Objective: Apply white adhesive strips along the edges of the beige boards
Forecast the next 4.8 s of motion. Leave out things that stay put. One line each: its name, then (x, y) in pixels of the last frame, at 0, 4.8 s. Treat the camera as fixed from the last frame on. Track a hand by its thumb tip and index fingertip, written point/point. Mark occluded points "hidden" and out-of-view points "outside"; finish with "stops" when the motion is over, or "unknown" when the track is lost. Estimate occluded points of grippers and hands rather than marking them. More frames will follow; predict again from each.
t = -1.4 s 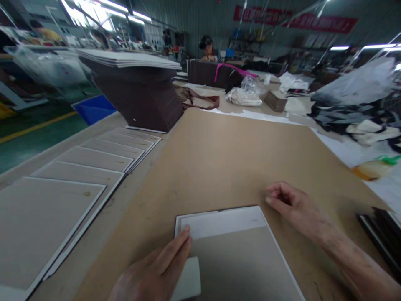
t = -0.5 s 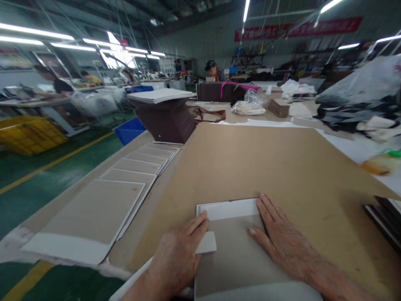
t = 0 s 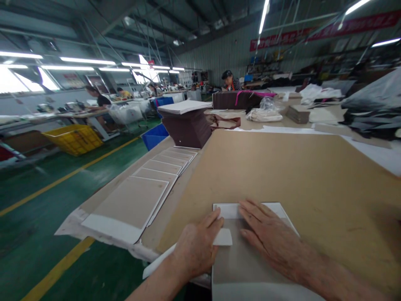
bundle of white adhesive strips: (219, 238) (109, 205)
left hand: (211, 242)/(223, 220) (116, 207)/(111, 206)
right hand: (244, 230)/(240, 209) (201, 220)/(195, 207)

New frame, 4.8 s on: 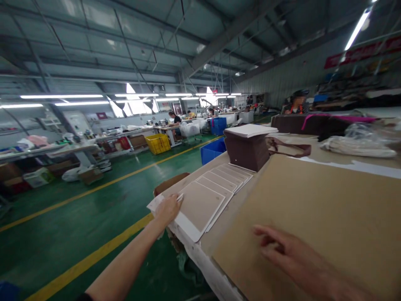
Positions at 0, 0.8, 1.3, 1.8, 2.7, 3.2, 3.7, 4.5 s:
beige board with white edges: (195, 206) (199, 208) (195, 202) (321, 284) outside stops
bundle of white adhesive strips: (179, 198) (181, 200) (178, 199) (206, 212) (364, 285) (370, 297) (352, 266) (307, 278)
right hand: (266, 252)/(256, 234) (222, 198)/(224, 197) (220, 192)/(222, 191) outside/(398, 286) (389, 300)/(387, 300) (390, 286)/(382, 298) outside (388, 260)/(395, 273)

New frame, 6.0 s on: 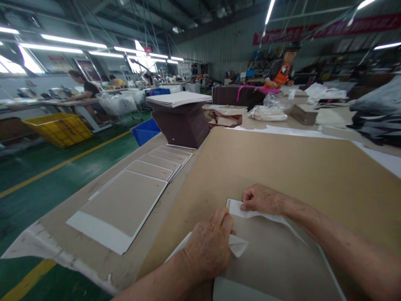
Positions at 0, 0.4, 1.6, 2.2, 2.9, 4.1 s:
left hand: (228, 236)/(232, 234) (226, 238)/(232, 234) (223, 238)/(237, 210) (220, 238)/(235, 210) (215, 238)/(232, 210) (217, 233)/(232, 210)
right hand: (244, 209)/(248, 209) (244, 209)/(248, 210) (290, 214)/(286, 205) (298, 218)/(297, 211) (305, 220)/(303, 208) (303, 218)/(300, 218)

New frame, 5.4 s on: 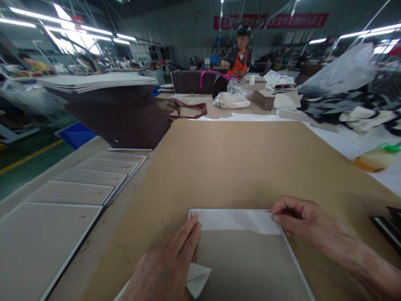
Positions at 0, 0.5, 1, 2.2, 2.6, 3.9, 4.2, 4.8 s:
beige board with white edges: (244, 266) (244, 266) (244, 266) (244, 266) (244, 266) (256, 285) outside hidden
bundle of white adhesive strips: (196, 278) (197, 280) (197, 278) (197, 270) (195, 266) hidden (182, 241) outside
white adhesive strip: (237, 221) (240, 227) (237, 223) (228, 222) (228, 222) (262, 240) outside hidden
right hand: (274, 218)/(276, 224) (277, 230)/(283, 236) (273, 220)/(277, 224) (260, 217)/(250, 206) (249, 255)/(251, 214) (343, 287)/(328, 231) unknown

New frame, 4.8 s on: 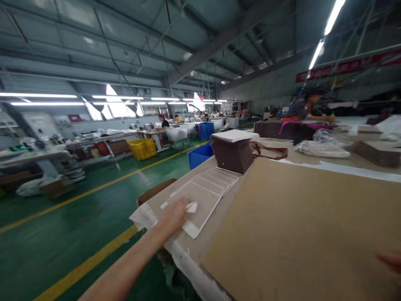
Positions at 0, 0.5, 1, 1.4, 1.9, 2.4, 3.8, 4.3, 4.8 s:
beige board with white edges: (195, 205) (195, 207) (195, 207) (289, 281) outside stops
bundle of white adhesive strips: (191, 207) (174, 203) (174, 201) (199, 201) (290, 257) (320, 258) hidden (318, 237) (322, 274)
white adhesive strip: hidden hidden hidden hidden hidden hidden (330, 230) (374, 291) outside
left hand: (183, 213)/(191, 209) (171, 206)/(172, 201) (171, 205)/(173, 200) (205, 205)/(204, 205) (312, 251)/(309, 261) (352, 263)/(335, 261) outside (376, 268)/(349, 260) outside/(331, 294)

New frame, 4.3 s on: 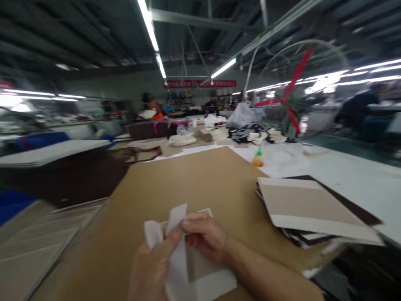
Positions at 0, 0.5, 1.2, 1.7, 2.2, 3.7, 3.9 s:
bundle of white adhesive strips: (154, 234) (140, 284) outside outside outside outside outside
white adhesive strip: (177, 251) (199, 223) (182, 227) (175, 230) (172, 230) (179, 226) (178, 227)
left hand: (183, 226)/(178, 230) (158, 286)/(148, 296) (138, 285)/(148, 274) (139, 282)/(148, 270) (142, 282)/(149, 263) (135, 277)/(150, 265) (132, 279)/(150, 265)
right hand: (180, 224)/(178, 231) (194, 200)/(195, 203) (160, 230)/(165, 228) (159, 232)/(161, 228) (157, 233)/(160, 229) (203, 217)/(204, 212) (206, 213)/(205, 208)

